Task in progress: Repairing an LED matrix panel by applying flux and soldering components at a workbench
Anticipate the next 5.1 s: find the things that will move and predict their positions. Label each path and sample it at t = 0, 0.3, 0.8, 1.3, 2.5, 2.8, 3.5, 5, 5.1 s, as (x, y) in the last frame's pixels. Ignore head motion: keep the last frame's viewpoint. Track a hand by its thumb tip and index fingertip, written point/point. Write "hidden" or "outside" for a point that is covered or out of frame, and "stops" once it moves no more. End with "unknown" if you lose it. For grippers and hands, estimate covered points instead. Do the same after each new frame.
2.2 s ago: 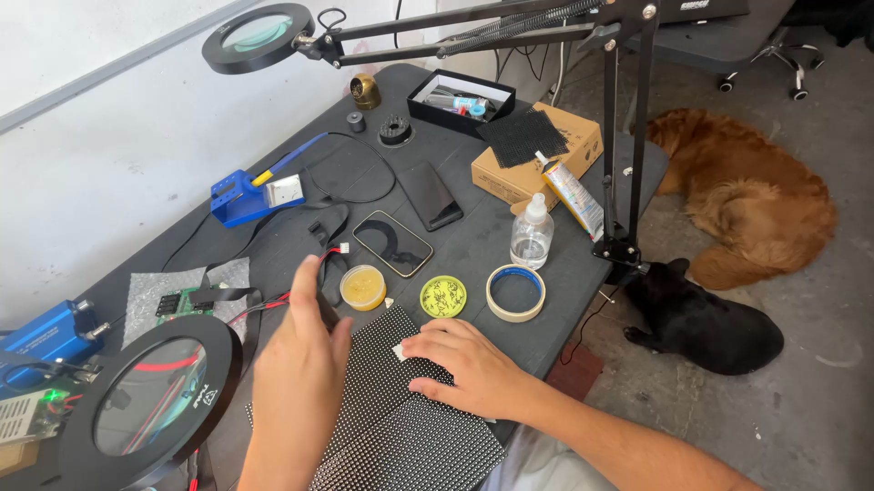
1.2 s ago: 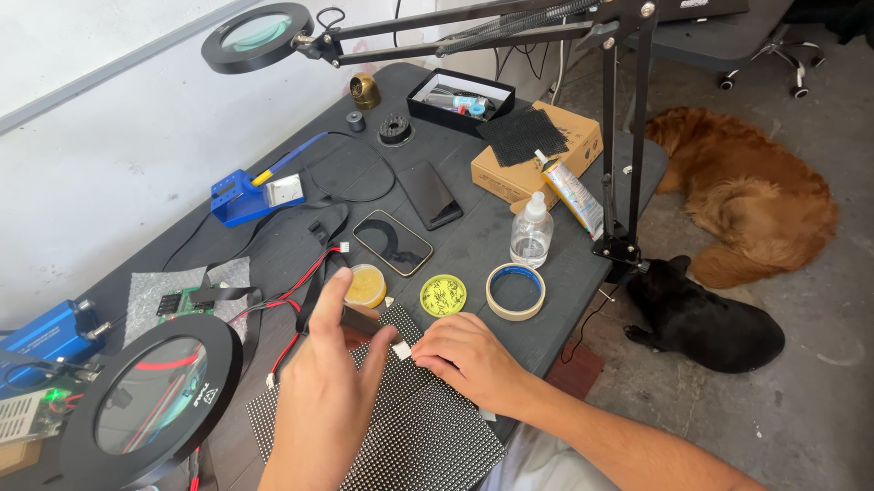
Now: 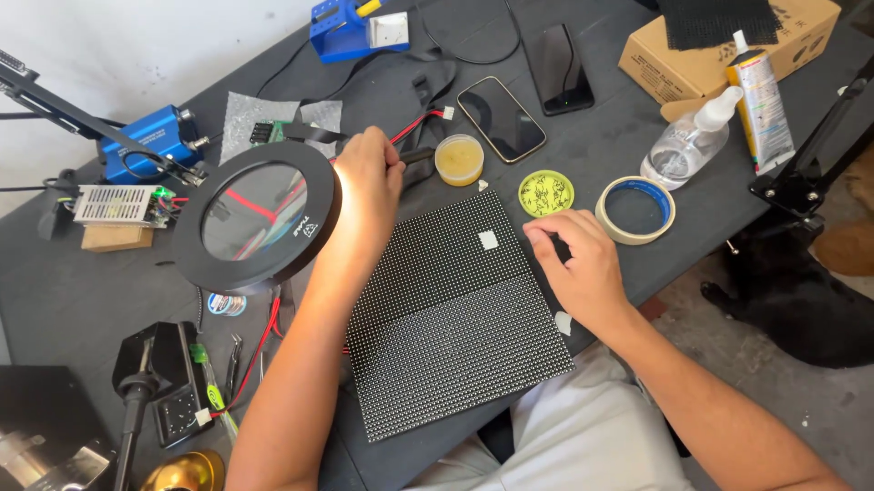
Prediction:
gray pen-shaped tool: (408, 158) (398, 174) (395, 176) (388, 187) stops
left hand: (397, 169)/(385, 164) (384, 194)/(375, 178) (383, 197)/(379, 184) (466, 224)/(466, 212) (514, 270)/(509, 270) (515, 265)/(508, 267) (485, 263)/(500, 266) (498, 260)/(496, 266) (498, 258)/(496, 265)
right hand: (532, 229)/(526, 230) (517, 239)/(519, 233) (525, 246)/(527, 244) (527, 247)/(529, 245) (530, 253)/(537, 256) stops

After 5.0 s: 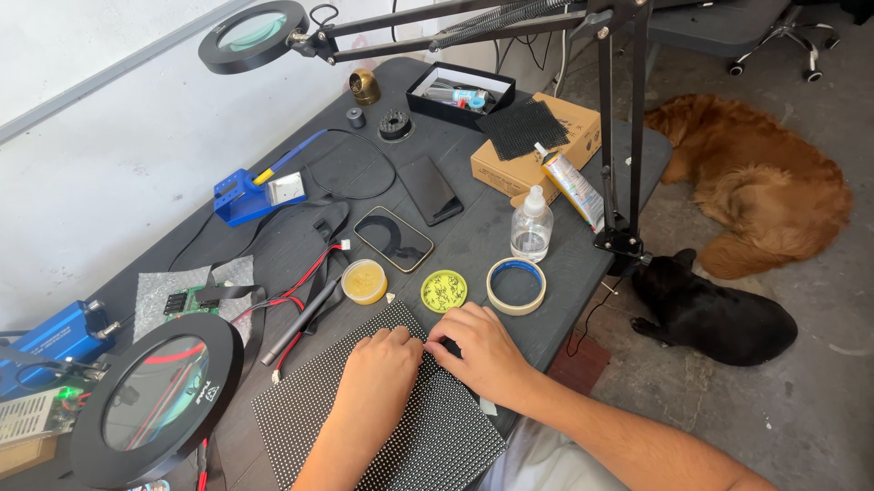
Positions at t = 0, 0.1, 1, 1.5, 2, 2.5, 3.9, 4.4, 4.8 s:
left hand: (409, 360)/(409, 367) (409, 359)/(408, 366) (414, 352)/(409, 358) (413, 361)/(406, 356) (401, 347)/(400, 341) (400, 335)/(399, 328) (390, 373)/(382, 370) (379, 362)/(374, 370) (374, 367)/(368, 373)
right hand: (427, 347)/(436, 345) (428, 345)/(437, 345) (430, 345)/(439, 346) (437, 320)/(447, 326) (451, 295)/(445, 290) (446, 328)/(448, 326) (447, 310)/(445, 304) (412, 380)/(398, 356) (415, 379)/(400, 362)

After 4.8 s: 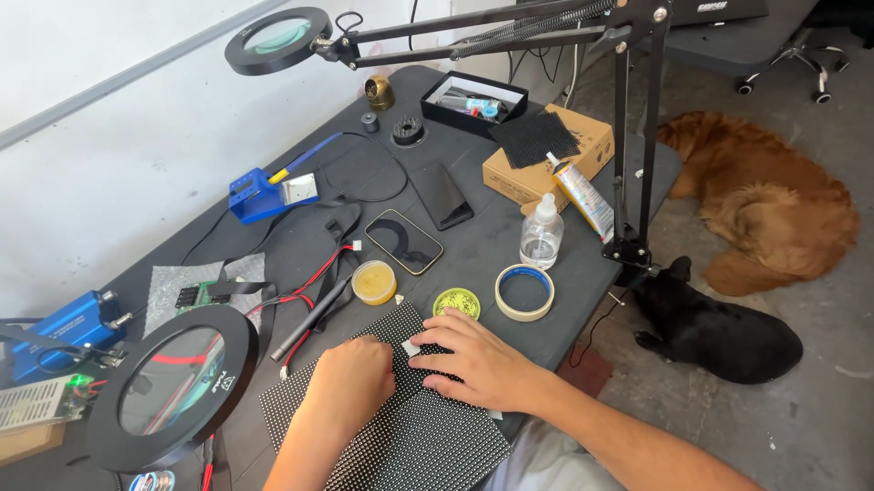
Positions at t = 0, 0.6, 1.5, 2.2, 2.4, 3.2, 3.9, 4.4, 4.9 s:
left hand: (382, 370)/(376, 375) (376, 378)/(371, 377) (434, 343)/(425, 344) (430, 375)/(421, 363) (416, 381)/(417, 376) (416, 381)/(412, 374) (378, 376)/(386, 384) (365, 368)/(371, 372) (366, 354)/(363, 366)
right hand: (425, 382)/(410, 365) (424, 383)/(414, 365) (436, 351)/(434, 344) (447, 332)/(443, 334) (459, 313)/(454, 312) (458, 317)/(458, 317) (431, 358)/(431, 339) (430, 389)/(424, 364) (429, 388)/(424, 365)

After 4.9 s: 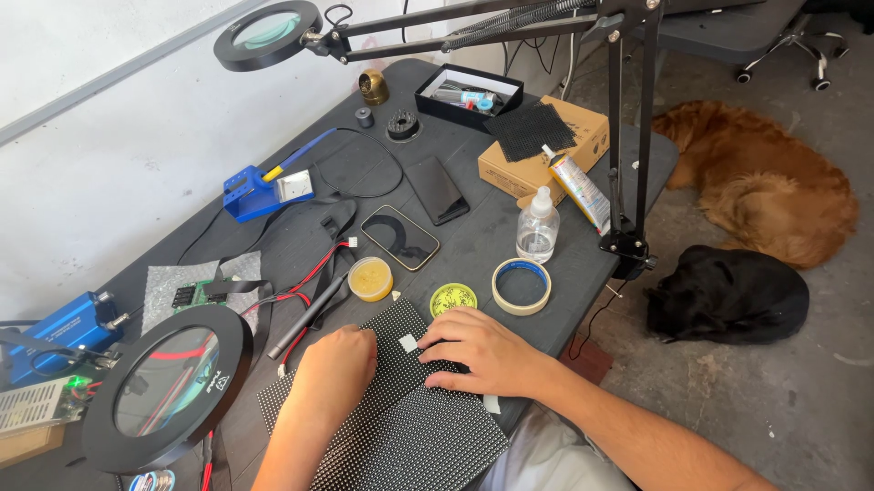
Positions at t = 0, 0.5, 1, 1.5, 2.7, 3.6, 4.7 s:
left hand: (364, 351)/(361, 363) (350, 366)/(349, 369) (342, 373)/(338, 376) (403, 355)/(397, 360) (415, 351)/(399, 337) (393, 348)/(381, 345) (382, 334)/(371, 341)
right hand: (426, 384)/(421, 361) (426, 384)/(424, 361) (429, 384)/(424, 361) (431, 362)/(424, 344) (442, 336)/(447, 342) (462, 305)/(464, 306) (459, 308)/(464, 303)

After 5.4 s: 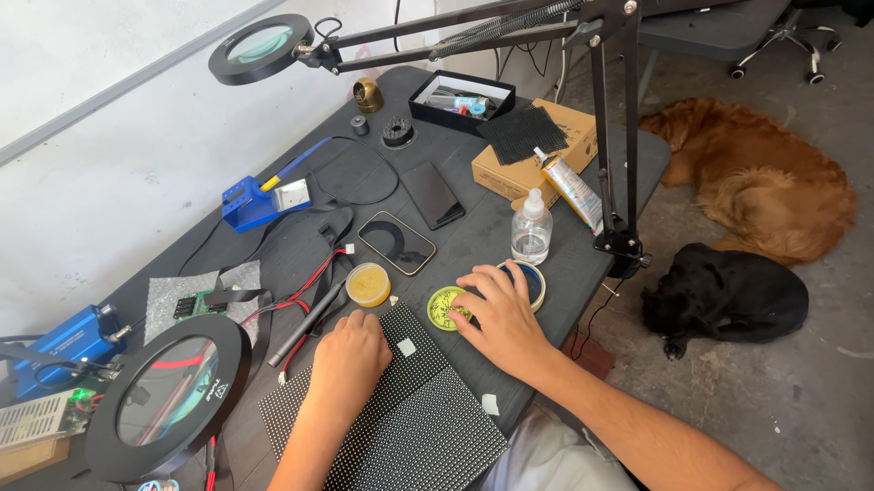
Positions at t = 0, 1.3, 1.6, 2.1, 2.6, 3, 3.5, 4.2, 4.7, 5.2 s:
left hand: (376, 337)/(370, 342) (388, 356)/(379, 364) (383, 352)/(376, 363) (379, 346)/(371, 351) (379, 343)/(370, 354) (377, 343)/(374, 348) (373, 346)/(373, 352) (377, 341)/(367, 345) (428, 315)/(419, 313) (327, 347)/(322, 348)

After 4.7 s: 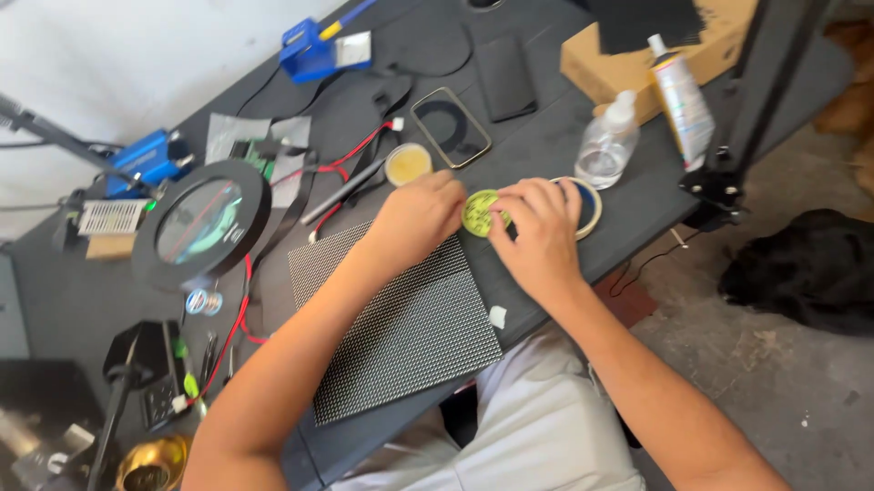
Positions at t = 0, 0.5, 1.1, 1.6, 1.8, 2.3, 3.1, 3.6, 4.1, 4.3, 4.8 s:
left hand: (463, 210)/(454, 206) (357, 217)/(353, 217) (350, 218)/(349, 216) (365, 243)/(359, 238) (367, 239)/(357, 239) (375, 222)/(364, 220) (384, 213)/(373, 212) (404, 208)/(393, 206) (471, 205)/(458, 202) (472, 197)/(470, 200) (399, 234)/(394, 229)
right hand: (493, 216)/(495, 212) (482, 222)/(484, 219) (479, 221)/(481, 219) (476, 222)/(479, 222) (476, 221)/(479, 219) (475, 222)/(480, 222) (474, 223)/(481, 220) (481, 218)/(489, 216) (496, 205)/(505, 186) (498, 203)/(505, 187) (480, 210)/(487, 203)

